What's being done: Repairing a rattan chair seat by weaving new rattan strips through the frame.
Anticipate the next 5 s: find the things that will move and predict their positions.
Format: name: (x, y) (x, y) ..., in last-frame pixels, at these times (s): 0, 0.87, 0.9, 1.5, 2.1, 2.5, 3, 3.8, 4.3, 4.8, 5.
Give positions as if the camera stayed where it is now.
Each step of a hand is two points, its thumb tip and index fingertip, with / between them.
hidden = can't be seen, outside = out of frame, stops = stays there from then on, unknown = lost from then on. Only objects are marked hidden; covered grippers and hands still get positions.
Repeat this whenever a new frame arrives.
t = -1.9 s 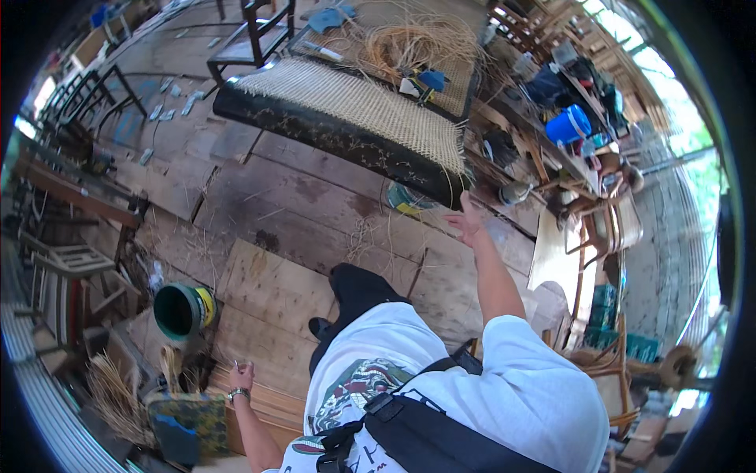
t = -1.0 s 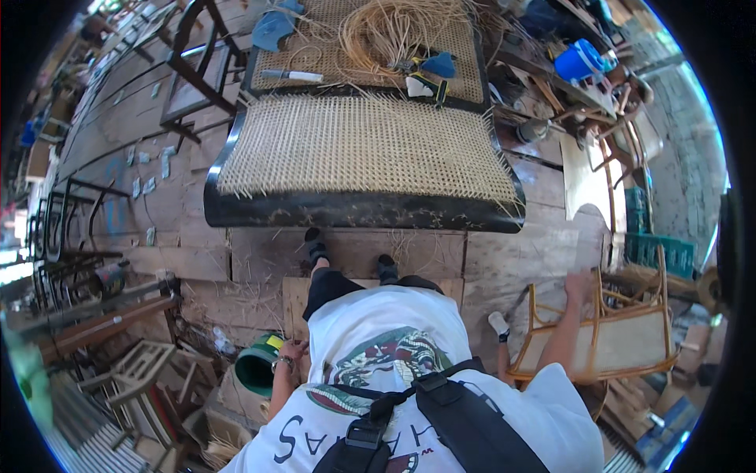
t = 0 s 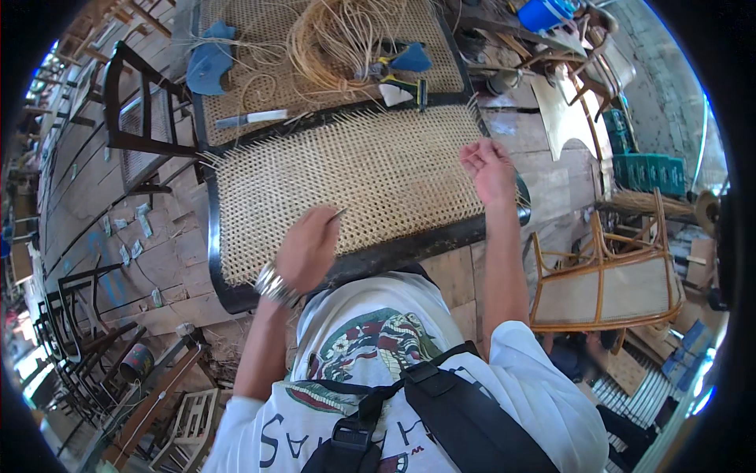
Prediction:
small metal weaving pick: (338, 214) (407, 169) (412, 169) hidden hidden (422, 170) (402, 153) (411, 170) (398, 144) (382, 116) (391, 150)
thin rattan strip: (475, 151) (438, 170) (439, 170) (442, 169) (433, 171) (434, 169) (420, 157) (418, 166) (404, 148) (416, 152) (411, 148)
left hand: (336, 222)/(334, 213) (405, 170)/(394, 173) (408, 167)/(395, 170) (420, 159)/(414, 158) (416, 171)/(407, 170) (424, 170)/(403, 168) (400, 151)/(384, 156) (410, 161)/(394, 165) (378, 136)/(361, 133) (384, 118)/(371, 122) (391, 144)/(381, 148)
right hand: (485, 142)/(481, 142) (461, 168)/(458, 167) (462, 168)/(458, 167) (459, 167)/(456, 168) (450, 171)/(448, 171) (445, 169)/(442, 170) (425, 157)/(428, 159) (428, 166)/(430, 168) (435, 174)/(436, 167) (405, 150)/(410, 149) (417, 151)/(418, 154)

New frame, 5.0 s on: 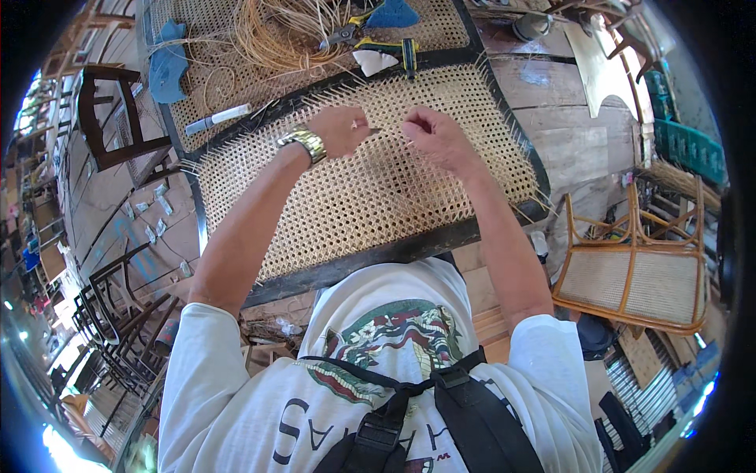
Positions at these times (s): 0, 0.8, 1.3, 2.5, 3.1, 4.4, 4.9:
small metal weaving pick: (373, 131) (385, 141) (392, 147) (386, 124) (357, 101) (381, 142) (379, 145)
thin rattan strip: (397, 128) (409, 143) (405, 140) (412, 149) (395, 133) (410, 138) (408, 139)
left hand: (372, 126)/(362, 129) (389, 147)/(378, 144) (388, 137)/(378, 141) (389, 135)/(371, 130) (358, 121)/(342, 118) (372, 140)/(360, 143) (380, 136)/(372, 134)
right hand: (403, 131)/(406, 133) (421, 134)/(426, 139) (419, 134)/(418, 136) (428, 164)/(442, 160) (430, 159)/(433, 158) (429, 134)/(433, 135) (423, 136)/(425, 137)

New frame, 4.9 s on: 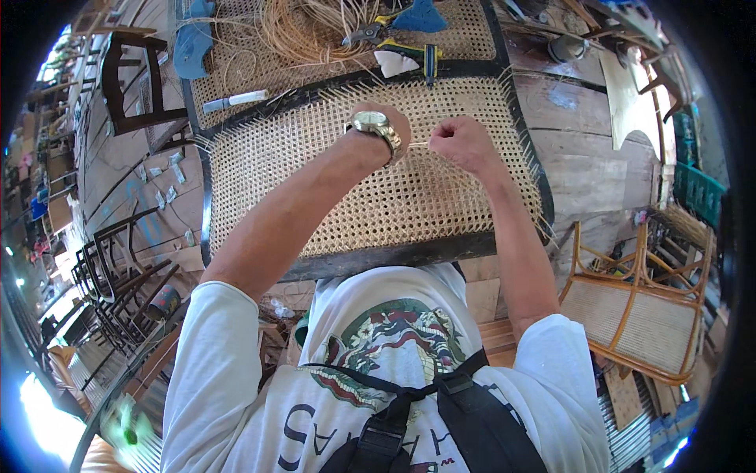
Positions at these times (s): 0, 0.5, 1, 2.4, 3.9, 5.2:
small metal weaving pick: (390, 146) (388, 148) hidden (363, 118) hidden (388, 135)
thin rattan strip: (419, 144) (404, 144) (370, 115) (409, 125) (332, 105) (393, 131)
left hand: (391, 138)/(384, 135) (388, 143)/(373, 153) (335, 99)/(311, 110) (359, 114)/(352, 121) (258, 77)/(241, 82) (385, 136)/(369, 141)
right hand: (435, 144)/(436, 145) (418, 144)/(418, 144) (417, 148)/(422, 144) (422, 126)/(424, 131) (410, 142)/(412, 134) (396, 136)/(406, 138)

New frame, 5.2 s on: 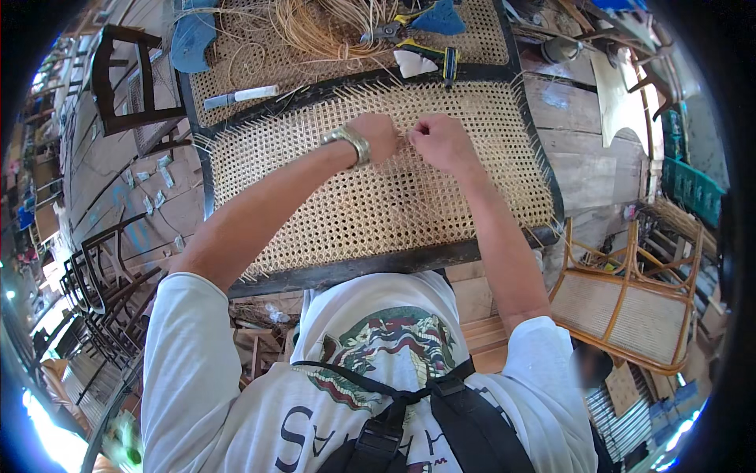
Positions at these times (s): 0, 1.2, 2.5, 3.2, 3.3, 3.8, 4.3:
small metal weaving pick: (400, 136) hidden hidden (318, 99) (340, 104) (334, 102) (381, 130)
thin rattan strip: (406, 132) (407, 132) (408, 134) (354, 113) (366, 110) (373, 85) (396, 128)
left hand: (398, 138)/(381, 142) (380, 132)/(369, 132) (404, 129)/(377, 144) (311, 95)/(292, 112) (359, 108)/(336, 123) (335, 101)/(328, 110) (372, 128)/(359, 122)
right hand: (410, 138)/(420, 139) (426, 129)/(429, 132) (406, 135)/(416, 136) (378, 124)/(378, 121) (375, 126)/(376, 126) (379, 94)/(378, 97) (412, 120)/(421, 124)

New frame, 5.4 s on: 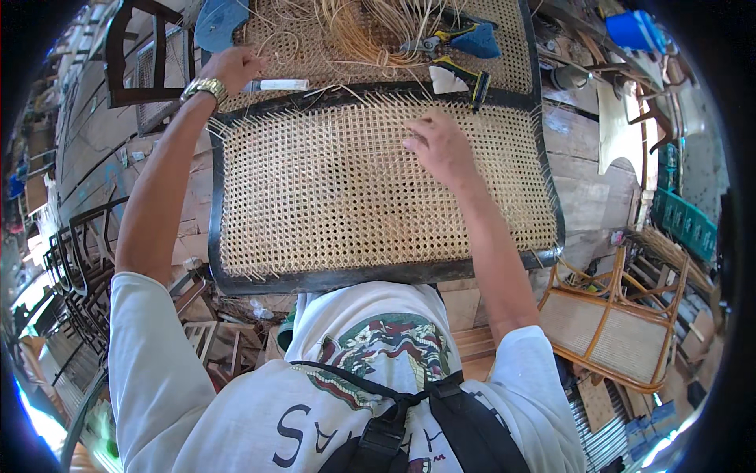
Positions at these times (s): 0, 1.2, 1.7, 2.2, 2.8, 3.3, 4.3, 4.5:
small metal weaving pick: hidden hidden (352, 95) (380, 118) hidden hidden hidden (385, 128)
thin rattan strip: (352, 93) (420, 137) (380, 110) (406, 112) (408, 135) (361, 98) (406, 127) (399, 123)
left hand: (269, 65)/(248, 72) (396, 133)/(385, 129) (342, 84)/(319, 83) (375, 117)/(363, 117) (393, 125)/(376, 122) (332, 80)/(306, 78) (382, 119)/(374, 116) (387, 120)/(372, 127)
right hand: (411, 142)/(414, 136) (426, 135)/(431, 138) (415, 141)/(422, 137) (410, 111)/(408, 114) (417, 132)/(426, 135) (409, 135)/(412, 134) (419, 126)/(421, 129) (406, 125)/(411, 129)

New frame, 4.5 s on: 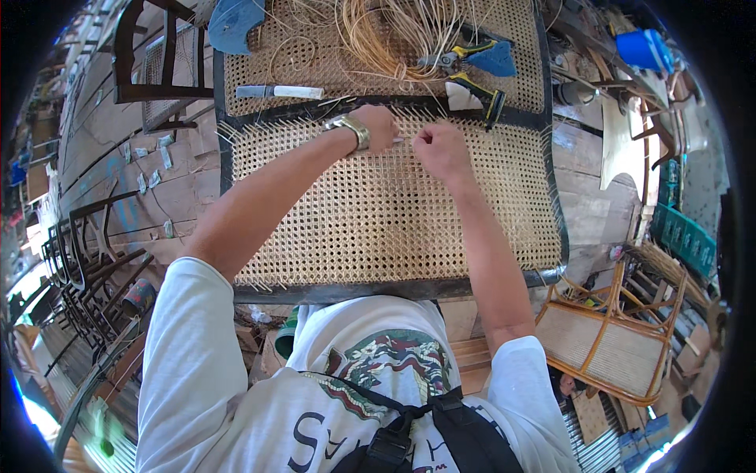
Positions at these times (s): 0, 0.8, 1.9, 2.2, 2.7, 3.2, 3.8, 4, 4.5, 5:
small metal weaving pick: (397, 141) (378, 124) hidden hidden (344, 99) (378, 122) (387, 125) (373, 119) (336, 105) hidden
thin rattan strip: (411, 137) (400, 108) (410, 135) (400, 131) (369, 108) (388, 119) (398, 123) (392, 124) (371, 108) (388, 118)
left hand: (399, 134)/(383, 139) (371, 121)/(361, 122) (386, 126)/(380, 129) (385, 130)/(375, 126) (341, 92)/(319, 101) (372, 120)/(362, 120) (386, 123)/(367, 124) (390, 124)/(369, 130) (328, 103)/(316, 111) (370, 113)/(358, 108)
right hand: (418, 139)/(422, 143) (409, 115)/(410, 117) (419, 134)/(421, 134) (412, 135)/(414, 137) (402, 138)/(407, 134) (397, 119)/(401, 119) (407, 125)/(412, 127) (400, 128)/(401, 131) (387, 127)/(389, 120) (392, 119)/(401, 119)

